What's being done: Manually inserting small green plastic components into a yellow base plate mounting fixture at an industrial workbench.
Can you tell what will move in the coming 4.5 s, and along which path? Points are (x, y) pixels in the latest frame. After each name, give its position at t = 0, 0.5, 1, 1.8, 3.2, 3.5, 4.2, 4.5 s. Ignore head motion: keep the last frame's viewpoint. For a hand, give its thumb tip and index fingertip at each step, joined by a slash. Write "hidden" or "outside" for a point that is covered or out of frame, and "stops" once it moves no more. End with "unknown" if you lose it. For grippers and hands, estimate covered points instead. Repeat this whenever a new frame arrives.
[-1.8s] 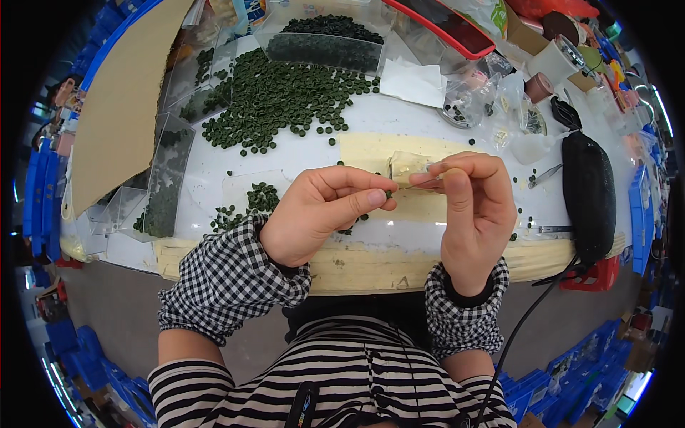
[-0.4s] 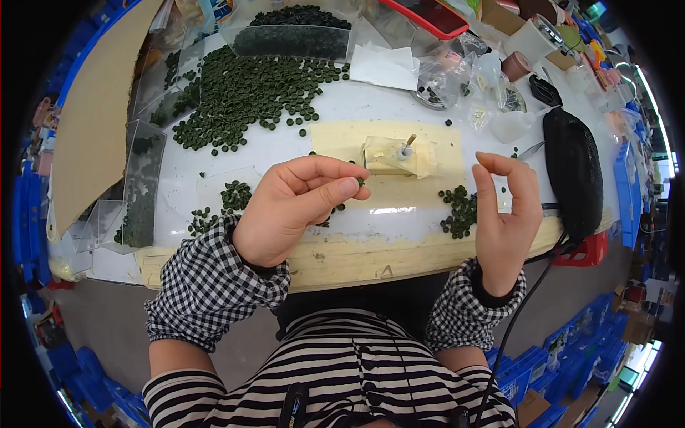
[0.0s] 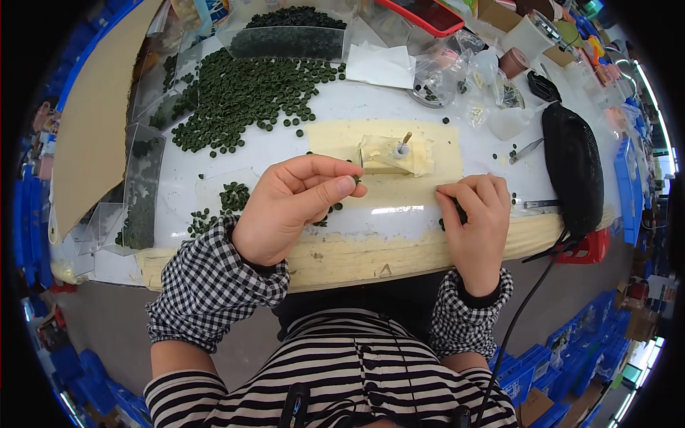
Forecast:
tiny green plastic insert: hidden (390, 190) (371, 186) (363, 186) stops
left hand: (342, 181)/(357, 174) (351, 191)/(362, 176) (351, 200)/(356, 184) (346, 195)/(356, 177) (346, 195)/(355, 178) stops
right hand: (449, 194)/(451, 190) (394, 199)/(400, 192) (376, 194)/(377, 184) (364, 211)/(365, 184) stops

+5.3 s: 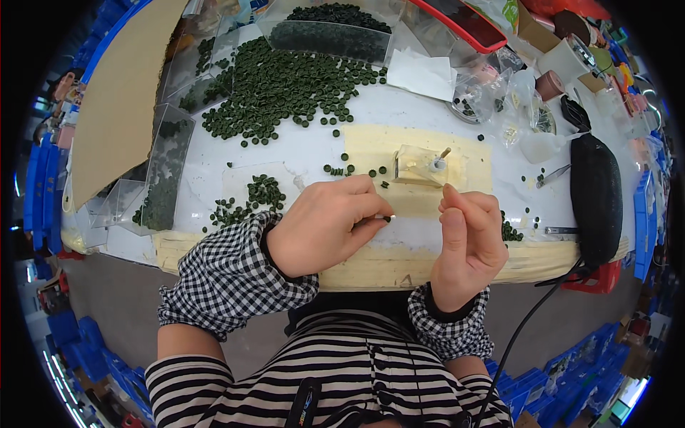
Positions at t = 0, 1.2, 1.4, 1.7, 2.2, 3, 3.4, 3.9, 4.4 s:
needle tool with thin handle: (444, 154) (444, 156) (516, 175) (456, 191) (445, 182) (455, 175) (460, 172) (443, 153) (443, 153)
small green plastic disc: hidden (359, 148) (363, 154) (373, 167) (387, 187) (389, 189) (389, 187) (382, 181) (384, 180)
left hand: (378, 225)/(388, 212) (343, 138)/(366, 132) (349, 146)/(373, 145) (363, 164)/(385, 170) (367, 171)/(392, 177) (370, 175)/(398, 180) (370, 173)/(397, 178) (366, 170)/(387, 169) (371, 178)/(389, 170)
right hand: (440, 211)/(446, 190) (459, 157)/(464, 148) (516, 175)/(525, 167) (465, 192)/(472, 178) (461, 181)/(458, 168) unknown

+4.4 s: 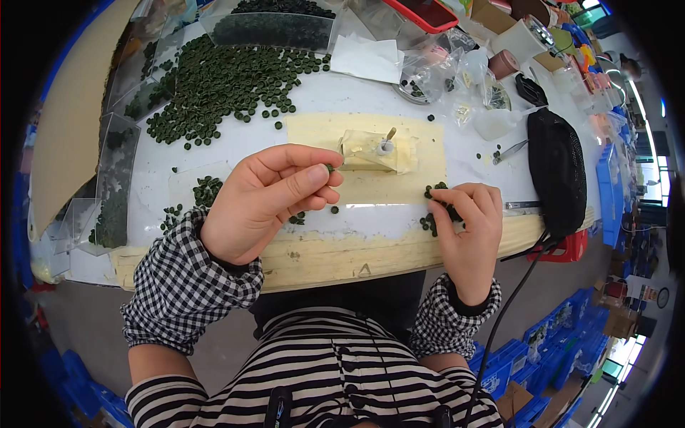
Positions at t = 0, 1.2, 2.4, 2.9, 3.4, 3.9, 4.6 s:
small green plastic disc: (330, 168) (333, 175) (343, 187) (337, 180) stops
tiny green plastic insert: hidden (400, 196) (350, 184) (341, 180) stops
left hand: (315, 168)/(334, 157) (317, 170)/(334, 163) (323, 184)/(340, 179) (315, 171)/(334, 174) (314, 170)/(332, 172) (325, 183)/(340, 172) (329, 196)/(342, 173)
right hand: (441, 205)/(445, 198) (398, 208)/(395, 184) (351, 201)/(357, 186) (346, 206)/(346, 179) (344, 207)/(344, 183) (349, 202)/(347, 179) (350, 206)/(346, 182)

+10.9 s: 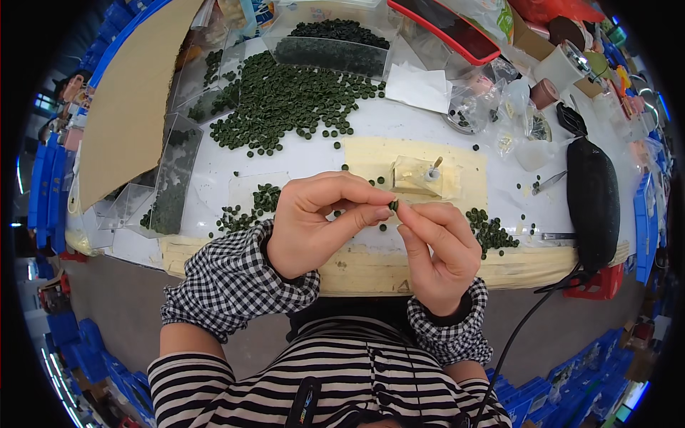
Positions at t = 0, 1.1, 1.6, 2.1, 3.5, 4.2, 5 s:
small green plastic disc: (393, 205) (353, 183) hidden hidden hidden hidden hidden
left hand: (376, 214)/(389, 198) (344, 185)/(348, 175) (279, 183)/(285, 163) (330, 247)/(334, 159) (335, 133)/(359, 123) (233, 157)/(237, 153) (245, 165)/(256, 148)
right hand: (399, 225)/(402, 203) (415, 215)/(419, 193) (414, 213)/(418, 194) (377, 240)/(389, 192) (411, 228)/(411, 210) stops

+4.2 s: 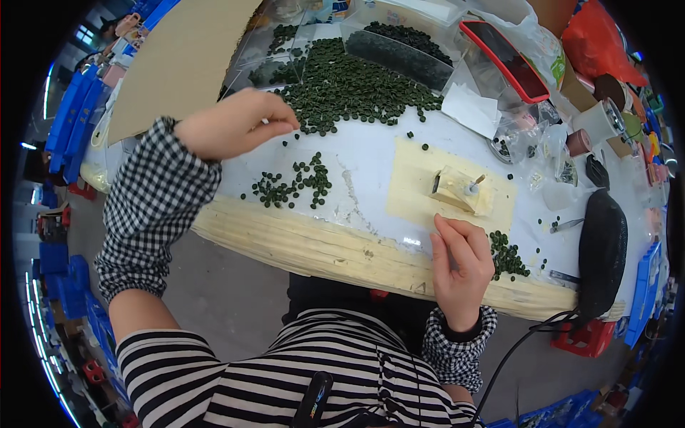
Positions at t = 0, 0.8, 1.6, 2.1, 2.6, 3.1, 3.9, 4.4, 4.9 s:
handful of green plastic discs: (312, 180) (312, 180) (312, 180) (312, 180) (320, 188) (320, 189) (319, 190) (304, 182) (277, 141)
left hand: (290, 126)/(293, 124) (297, 138)/(311, 124) (297, 177)/(305, 166) (294, 178)/(306, 168) (318, 201)/(328, 173) (321, 208)/(336, 187) (303, 208)/(319, 191) (298, 197)/(313, 183) (261, 137)/(275, 127)

